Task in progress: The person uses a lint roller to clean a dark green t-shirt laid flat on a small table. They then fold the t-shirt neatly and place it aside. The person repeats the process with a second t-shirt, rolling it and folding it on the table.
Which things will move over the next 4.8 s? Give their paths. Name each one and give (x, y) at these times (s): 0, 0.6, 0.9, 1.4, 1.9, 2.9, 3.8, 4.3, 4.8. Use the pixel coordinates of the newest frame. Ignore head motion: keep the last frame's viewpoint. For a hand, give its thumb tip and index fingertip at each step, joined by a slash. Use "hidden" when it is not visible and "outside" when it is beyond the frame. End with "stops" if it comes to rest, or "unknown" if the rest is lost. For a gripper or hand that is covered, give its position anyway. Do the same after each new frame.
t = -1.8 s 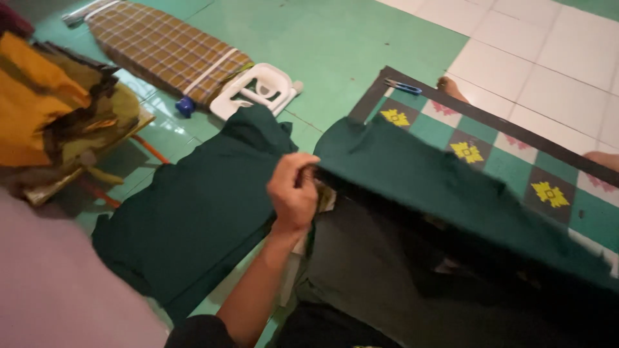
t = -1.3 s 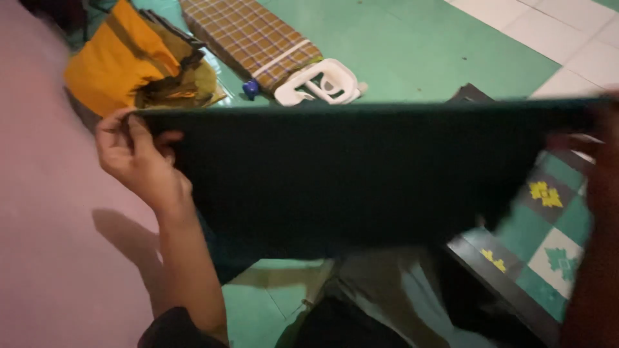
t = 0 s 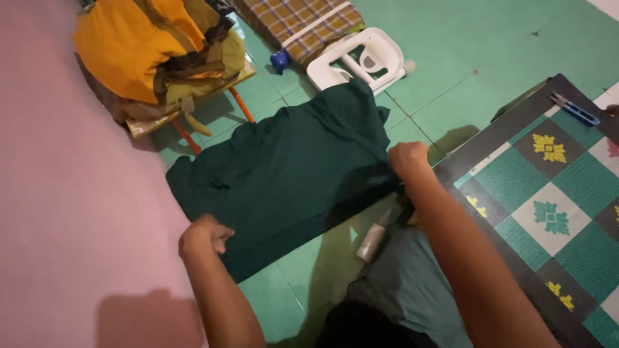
dark green t-shirt: (290, 179) (312, 147) stops
left hand: (233, 232)/(226, 243) (238, 164)/(210, 146) (236, 161)/(210, 152) (243, 169)/(222, 163) (563, 231)/(561, 189) (598, 239)/(593, 197) (583, 229)/(588, 187) (581, 228)/(579, 187) (563, 220)/(580, 187)
right hand: (400, 155)/(397, 160) (324, 227)/(316, 209) (322, 231)/(315, 210) (436, 285)/(428, 272) (597, 260)/outside outside outside unknown

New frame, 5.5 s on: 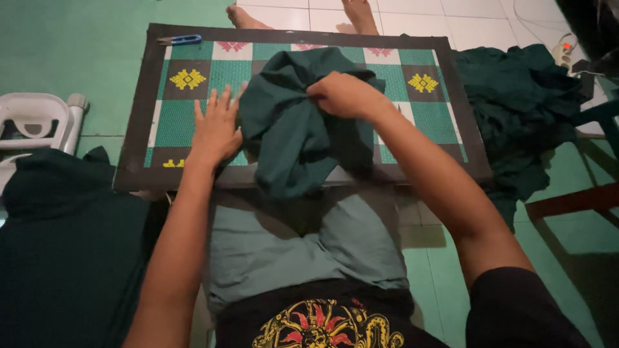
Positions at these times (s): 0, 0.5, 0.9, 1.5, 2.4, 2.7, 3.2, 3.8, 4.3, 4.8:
dark green t-shirt: (308, 121) (307, 118) (327, 100) (316, 103) (336, 101) (341, 103) (337, 115) (334, 124) (351, 139) (340, 136)
left hand: (243, 128)/(239, 99) (246, 123)/(248, 102) (244, 116)/(240, 88) (243, 119)/(217, 80) (241, 119)/(233, 101) (246, 127)/(248, 120) (241, 111)/(242, 109) (237, 108)/(232, 124) (293, 137)/(281, 127) (269, 120)/(272, 120)
right hand: (318, 105)/(312, 101) (332, 77)/(339, 78) outside (358, 131)/(341, 114) (403, 122)/(398, 113) (402, 118)/(407, 110) (345, 134)/(330, 136) (322, 173)/(324, 153) (380, 147)/(381, 133) (386, 146)/(395, 129)

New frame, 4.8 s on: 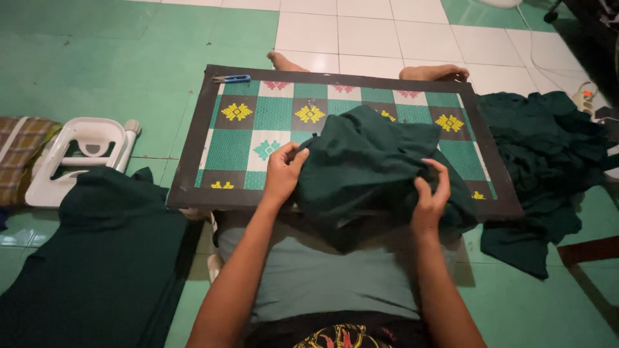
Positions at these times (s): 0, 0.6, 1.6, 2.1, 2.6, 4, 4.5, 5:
dark green t-shirt: (372, 169) (385, 168) (370, 171) (373, 165) (379, 170) (351, 176) (349, 180) (350, 174)
left hand: (307, 152)/(309, 152) (324, 173)/(315, 134) (323, 170)/(311, 141) (316, 178)/(316, 170) (328, 178)/(322, 155) (277, 109)/(246, 81) (291, 146)/(278, 141) (220, 95)/(203, 104)
right hand: (417, 180)/(425, 165) (324, 181)/(340, 167) (376, 128)/(370, 121) (386, 127)/(379, 108) (394, 145)/(397, 127) (412, 101)/(429, 77) (382, 164)/(397, 174) (438, 140)/(445, 135)

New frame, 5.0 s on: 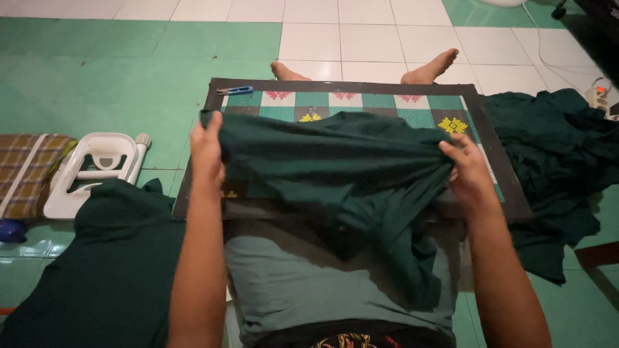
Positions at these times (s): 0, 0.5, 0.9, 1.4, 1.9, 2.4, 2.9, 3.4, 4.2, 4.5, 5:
dark green t-shirt: (353, 179) (371, 177) (369, 175) (355, 186) (341, 197) (342, 196) (342, 201) (342, 211) (341, 216) (339, 209) (343, 188)
left hand: (222, 106)/(207, 115) (293, 163)/(278, 183) (305, 151)/(291, 148) (238, 144)/(228, 142) (275, 124)/(265, 106) (249, 146)/(247, 138) (259, 171)/(257, 156) (260, 175)/(259, 177) (263, 164)/(266, 161) (266, 163)/(266, 149) (241, 112)/(251, 108)
right hand: (441, 143)/(448, 137) (420, 168)/(435, 187) (416, 162)/(422, 163) (472, 161)/(483, 140) (412, 124)/(420, 120) (431, 130)/(433, 118) (454, 140)/(452, 133) (450, 156)/(444, 151) (423, 179)/(422, 170) (435, 151)/(431, 140) (452, 109)/(449, 109)

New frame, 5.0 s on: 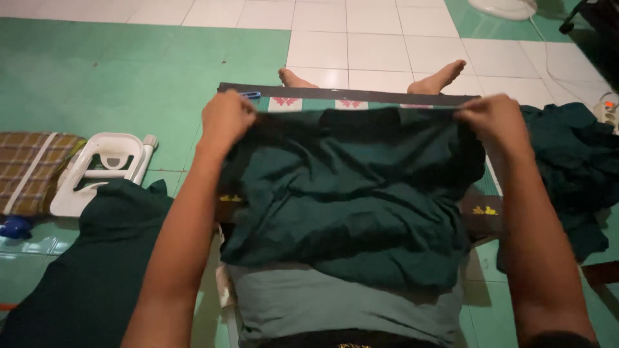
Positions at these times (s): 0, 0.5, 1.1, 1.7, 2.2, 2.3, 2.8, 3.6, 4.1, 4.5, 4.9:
dark green t-shirt: (348, 193) (344, 172) (346, 174) (345, 176) (346, 178) (339, 180) (340, 184) (348, 211) (355, 204) (351, 203) (351, 207)
left hand: (249, 115)/(259, 111) (289, 87)/(261, 52) (268, 183)/(249, 175) (252, 200)/(246, 185) (225, 190)/(220, 193) (230, 206)/(228, 208) (224, 234)/(226, 221) (253, 132)/(250, 127) (247, 110)/(242, 112) (243, 102)/(238, 101) (233, 113)/(229, 104)
right hand: (459, 118)/(457, 117) (408, 83)/(436, 50) (425, 198)/(436, 192) (452, 194)/(463, 184) (488, 197)/(485, 192) (475, 210)/(473, 221) (442, 259)/(443, 246) (446, 142)/(458, 136) (486, 101)/(492, 95) (424, 128)/(426, 115) (422, 129)/(424, 123)

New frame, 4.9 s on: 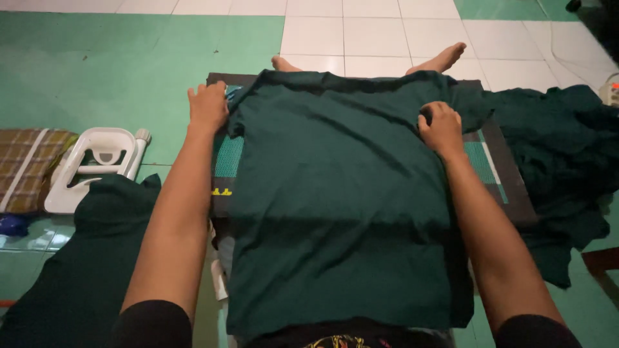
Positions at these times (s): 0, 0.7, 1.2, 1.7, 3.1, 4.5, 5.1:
dark green t-shirt: (343, 198) (343, 198) (347, 183) (351, 168) (351, 150) (352, 156) (354, 163)
blue thread snips: (232, 92) (233, 147) (232, 147) (232, 147) (232, 147) (232, 147) hidden
left hand: (227, 105)/(222, 95) (239, 155)/(224, 154) (259, 80)/(235, 76) (251, 72)/(246, 71) (310, 111)/(306, 85) (343, 171)/(336, 117) (309, 106)/(293, 77)
right hand: (420, 115)/(422, 109) (423, 116)/(426, 110) (438, 74)/(451, 63) (447, 67)/(453, 66) (454, 86)/(476, 73) (442, 96)/(452, 77) (409, 95)/(417, 72)

